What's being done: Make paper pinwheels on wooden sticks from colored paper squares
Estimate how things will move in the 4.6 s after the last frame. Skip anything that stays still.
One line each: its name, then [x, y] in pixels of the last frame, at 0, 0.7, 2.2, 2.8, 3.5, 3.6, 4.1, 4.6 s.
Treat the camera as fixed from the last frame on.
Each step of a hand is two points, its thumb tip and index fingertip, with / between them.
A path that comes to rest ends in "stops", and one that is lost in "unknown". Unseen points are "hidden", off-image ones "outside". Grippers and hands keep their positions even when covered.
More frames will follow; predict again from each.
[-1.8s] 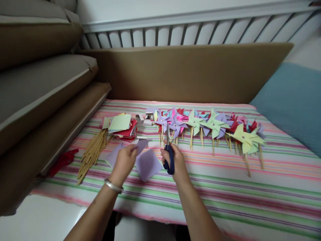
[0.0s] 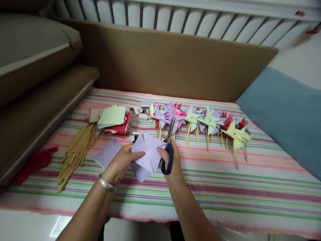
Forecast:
blue-handled scissors: [169, 147] [167, 146] [165, 150] [146, 174] [139, 179] stops
lavender paper square: [149, 152] [146, 150] [102, 156] [114, 140] [114, 141] [114, 141] [115, 141] [112, 140]
left hand: [146, 153]/[147, 148] [140, 147]/[140, 152] [100, 158]/[100, 155] [114, 142]/[114, 138] [111, 142]/[111, 138] [112, 142]/[112, 138] [113, 141]/[113, 137] [109, 140]/[111, 135]
right hand: [158, 147]/[163, 136] [156, 148]/[162, 137] [156, 149]/[160, 138] [133, 180]/[132, 167] [125, 183]/[127, 173] [125, 182]/[128, 172] [126, 180]/[128, 170] [127, 183]/[128, 173]

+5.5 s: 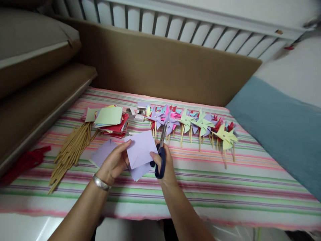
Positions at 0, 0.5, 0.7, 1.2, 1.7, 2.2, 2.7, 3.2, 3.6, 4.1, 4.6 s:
blue-handled scissors: [161, 151] [150, 160] [140, 169] [136, 173] [135, 172] [137, 175] [170, 180] outside outside hidden hidden
lavender paper square: [141, 149] [121, 138] [114, 139] [113, 142] [113, 142] [111, 141] [136, 204] outside hidden hidden hidden
left hand: [134, 141]/[137, 141] [123, 140]/[122, 137] [115, 141]/[114, 138] [113, 144]/[114, 140] [114, 144]/[114, 141] [111, 142]/[112, 138] [133, 209]/[138, 198] outside unknown
right hand: [152, 152]/[157, 143] [139, 161]/[140, 149] [131, 171]/[130, 164] [125, 177]/[125, 170] [125, 177]/[125, 169] [124, 181]/[126, 172] [157, 184]/[158, 163] outside/[178, 210] unknown

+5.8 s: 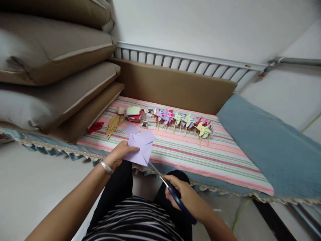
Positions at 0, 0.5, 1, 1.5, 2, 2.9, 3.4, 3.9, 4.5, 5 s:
blue-handled scissors: [171, 189] [165, 158] [166, 157] [168, 184] [165, 181] [165, 182] [166, 180] [172, 165] [172, 169] [174, 171]
lavender paper square: [139, 149] [150, 170] [148, 155] [141, 150] [143, 152] [143, 151] [135, 145] [131, 129] stops
left hand: [141, 149]/[140, 148] [152, 169]/[155, 165] [149, 155]/[149, 151] [143, 150]/[142, 148] [145, 151]/[144, 148] [144, 151]/[143, 150] [136, 143]/[136, 141] [130, 123]/[130, 125] [149, 141]/[150, 136] [152, 138]/[151, 136]
right hand: [171, 196]/[160, 180] [160, 166]/[158, 150] [158, 159]/[161, 147] [160, 188]/[156, 179] [156, 186]/[154, 176] [155, 186]/[153, 175] [161, 181]/[157, 175] [170, 164]/[165, 164] [170, 167]/[165, 168] [172, 169]/[166, 170]

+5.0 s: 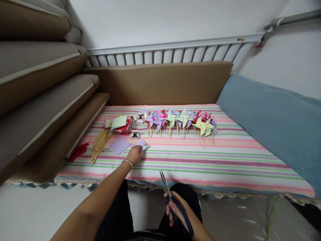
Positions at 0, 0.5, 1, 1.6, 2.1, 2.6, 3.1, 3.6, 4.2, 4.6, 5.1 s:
blue-handled scissors: [173, 199] [169, 197] [155, 198] [156, 238] outside [158, 240] [156, 239] [158, 237] [157, 239] [160, 236] [167, 203]
lavender paper square: [141, 144] [140, 144] [124, 149] [116, 165] [118, 173] [119, 178] [120, 180] [121, 180] [123, 179] [123, 180] [119, 161]
left hand: [144, 152]/[143, 150] [140, 149]/[140, 150] [121, 149]/[121, 147] [111, 164]/[113, 163] [113, 172]/[115, 169] [114, 176]/[118, 169] [115, 177]/[119, 174] [116, 177]/[119, 175] [118, 177]/[122, 173] [119, 178]/[123, 172] [117, 165]/[118, 158]
right hand: [169, 199]/[164, 196] [165, 196]/[161, 192] [149, 202]/[146, 187] outside/[144, 222] outside/[145, 221] outside/[144, 220] outside/[142, 218] outside/[144, 216] outside/[143, 216] outside/[143, 215] [154, 201]/[159, 179]

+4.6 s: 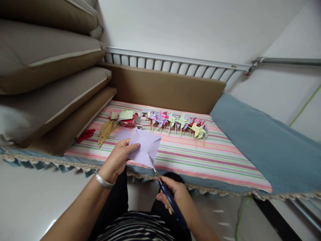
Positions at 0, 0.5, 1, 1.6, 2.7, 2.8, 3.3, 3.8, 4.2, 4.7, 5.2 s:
blue-handled scissors: [165, 189] [170, 172] [167, 151] [160, 183] [161, 182] [160, 182] [160, 180] [159, 180] [159, 179] [167, 178] [166, 154]
lavender paper square: [144, 147] [138, 137] [150, 149] [139, 141] [142, 143] [143, 143] [143, 144] [143, 144] [143, 143] [142, 143] [150, 152]
left hand: [142, 145]/[142, 144] [137, 140]/[136, 137] [150, 149]/[150, 146] [140, 143]/[138, 140] [143, 145]/[141, 142] [144, 145]/[142, 142] [143, 145]/[141, 142] [143, 145]/[141, 143] [143, 144]/[141, 142] [142, 145]/[141, 142] [148, 149]/[150, 149]
right hand: [154, 194]/[152, 179] [161, 169]/[164, 158] [158, 156]/[161, 146] [153, 183]/[149, 175] [152, 182]/[149, 174] [152, 182]/[149, 173] [151, 181]/[149, 172] [150, 180]/[148, 171] [150, 180]/[148, 171] [156, 178]/[159, 163] [157, 158]/[159, 147]

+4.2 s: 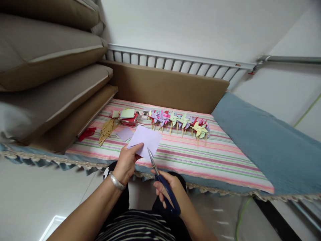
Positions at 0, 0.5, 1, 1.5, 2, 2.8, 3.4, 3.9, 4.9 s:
blue-handled scissors: [161, 179] [170, 178] [169, 154] [171, 151] [156, 184] [157, 182] [157, 181] [156, 183] [166, 144]
lavender paper square: [145, 143] [144, 142] [152, 152] [145, 150] [142, 144] [145, 145] [145, 145] [143, 145] [150, 152]
left hand: [145, 144]/[143, 141] [144, 144]/[143, 141] [150, 148]/[152, 148] [145, 146]/[144, 142] [142, 142]/[140, 139] [145, 144]/[143, 142] [145, 143]/[143, 142] [144, 144]/[142, 142] [148, 150]/[148, 149]
right hand: [152, 180]/[150, 170] [158, 178]/[161, 163] [160, 158]/[161, 146] [161, 154]/[163, 142] [149, 182]/[146, 179] [149, 179]/[147, 173] [147, 180]/[146, 173] [146, 185]/[147, 174] [160, 151]/[158, 141]

